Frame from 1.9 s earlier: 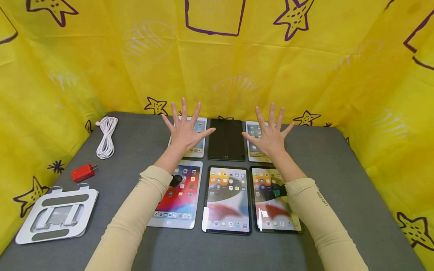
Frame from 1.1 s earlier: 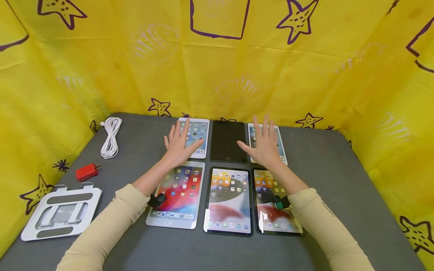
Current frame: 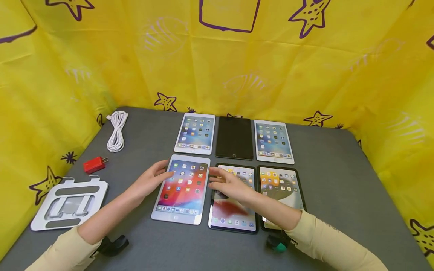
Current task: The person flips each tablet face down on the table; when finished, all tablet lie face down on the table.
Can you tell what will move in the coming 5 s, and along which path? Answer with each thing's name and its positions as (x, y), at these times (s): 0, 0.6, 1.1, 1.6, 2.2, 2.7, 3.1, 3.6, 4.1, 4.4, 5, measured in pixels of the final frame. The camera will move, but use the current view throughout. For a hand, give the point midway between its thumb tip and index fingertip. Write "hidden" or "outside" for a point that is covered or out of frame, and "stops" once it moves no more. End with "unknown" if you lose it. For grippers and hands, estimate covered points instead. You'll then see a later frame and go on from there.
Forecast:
white and gold tablet: (182, 188) (182, 188) (183, 188) (180, 184) (179, 182) (183, 181) (185, 182) (189, 181) (194, 181) (196, 181) (203, 181)
left hand: (166, 168) (161, 172) (161, 172) (160, 166) (164, 161) (174, 159) (177, 159) (183, 161) (193, 175) (199, 196) (204, 208)
right hand: (206, 177) (204, 186) (204, 185) (201, 185) (193, 187) (192, 179) (188, 150) (186, 142) (191, 143) (195, 144) (202, 145)

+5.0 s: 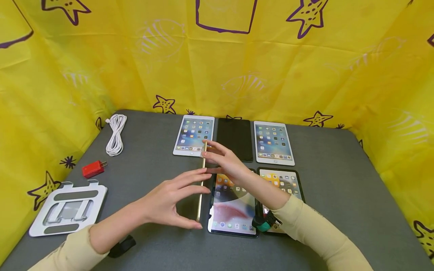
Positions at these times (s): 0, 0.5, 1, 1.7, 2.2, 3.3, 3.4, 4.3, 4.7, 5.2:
white and gold tablet: (201, 184) (202, 186) (192, 191) (186, 192) stops
left hand: (202, 213) (206, 217) (205, 223) (201, 227) (200, 224) (199, 224) (199, 223) (214, 199) (218, 188) (215, 185)
right hand: (200, 147) (206, 150) (207, 159) (206, 169) (206, 167) (206, 167) (206, 167) (236, 173) (251, 180) (256, 186)

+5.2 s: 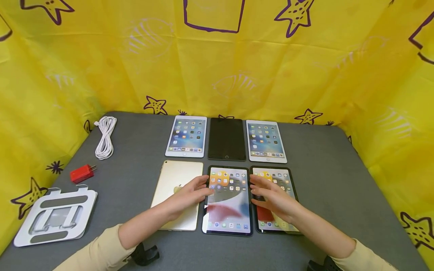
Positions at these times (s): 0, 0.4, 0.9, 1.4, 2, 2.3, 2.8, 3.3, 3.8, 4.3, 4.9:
silver tablet with black bezel: (227, 199) (228, 199) (226, 198) (220, 193) (218, 190) (217, 190) (217, 189) (218, 189) (219, 189) (221, 189) (224, 190)
left hand: (208, 185) (204, 180) (201, 177) (197, 172) (202, 165) (205, 164) (213, 166) (214, 167) (215, 167) (216, 168) (232, 207)
right hand: (249, 184) (249, 184) (247, 183) (241, 181) (231, 182) (227, 182) (220, 184) (221, 170) (216, 152) (213, 152) (218, 153)

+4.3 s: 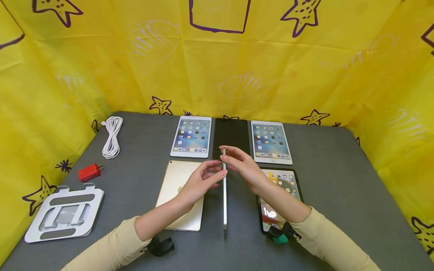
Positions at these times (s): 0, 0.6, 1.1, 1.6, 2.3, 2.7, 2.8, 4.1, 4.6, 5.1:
silver tablet with black bezel: (225, 190) (229, 190) (232, 190) (237, 192) (238, 194) (231, 195) stops
left hand: (221, 169) (236, 208) (239, 223) (248, 224) (251, 226) stops
right hand: (218, 153) (222, 154) (228, 154) (238, 155) (244, 159) (246, 162) (247, 164) (248, 174) (246, 176) (246, 177)

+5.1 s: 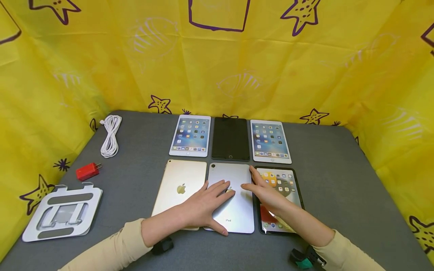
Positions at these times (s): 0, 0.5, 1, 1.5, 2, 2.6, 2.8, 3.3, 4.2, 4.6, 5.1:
silver tablet with black bezel: (280, 199) (280, 199) (280, 199) (280, 199) (281, 200) (282, 200) (283, 200) (282, 200) (273, 194) stops
left hand: (229, 213) (229, 214) (245, 205) (259, 195) (259, 192) (258, 190) (255, 187) (254, 187) (258, 180) (259, 177) (261, 174)
right hand: (245, 176) (244, 177) (265, 170) (293, 173) (298, 181) (301, 182) (301, 182) (301, 182) (284, 184) (278, 185) (274, 186)

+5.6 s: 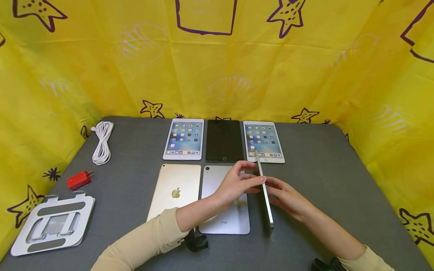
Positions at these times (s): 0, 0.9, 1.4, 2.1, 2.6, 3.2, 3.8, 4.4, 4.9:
silver tablet with black bezel: (264, 192) (269, 191) (270, 192) (271, 192) (274, 191) (281, 192) (285, 195) (279, 197) (277, 198)
left hand: (258, 173) (263, 173) (268, 181) (284, 221) (290, 224) (304, 227) (311, 230) (293, 225) (272, 219)
right hand: (262, 183) (258, 153) (258, 153) (260, 153) (267, 153) (286, 161) (296, 165) (292, 174) (291, 176)

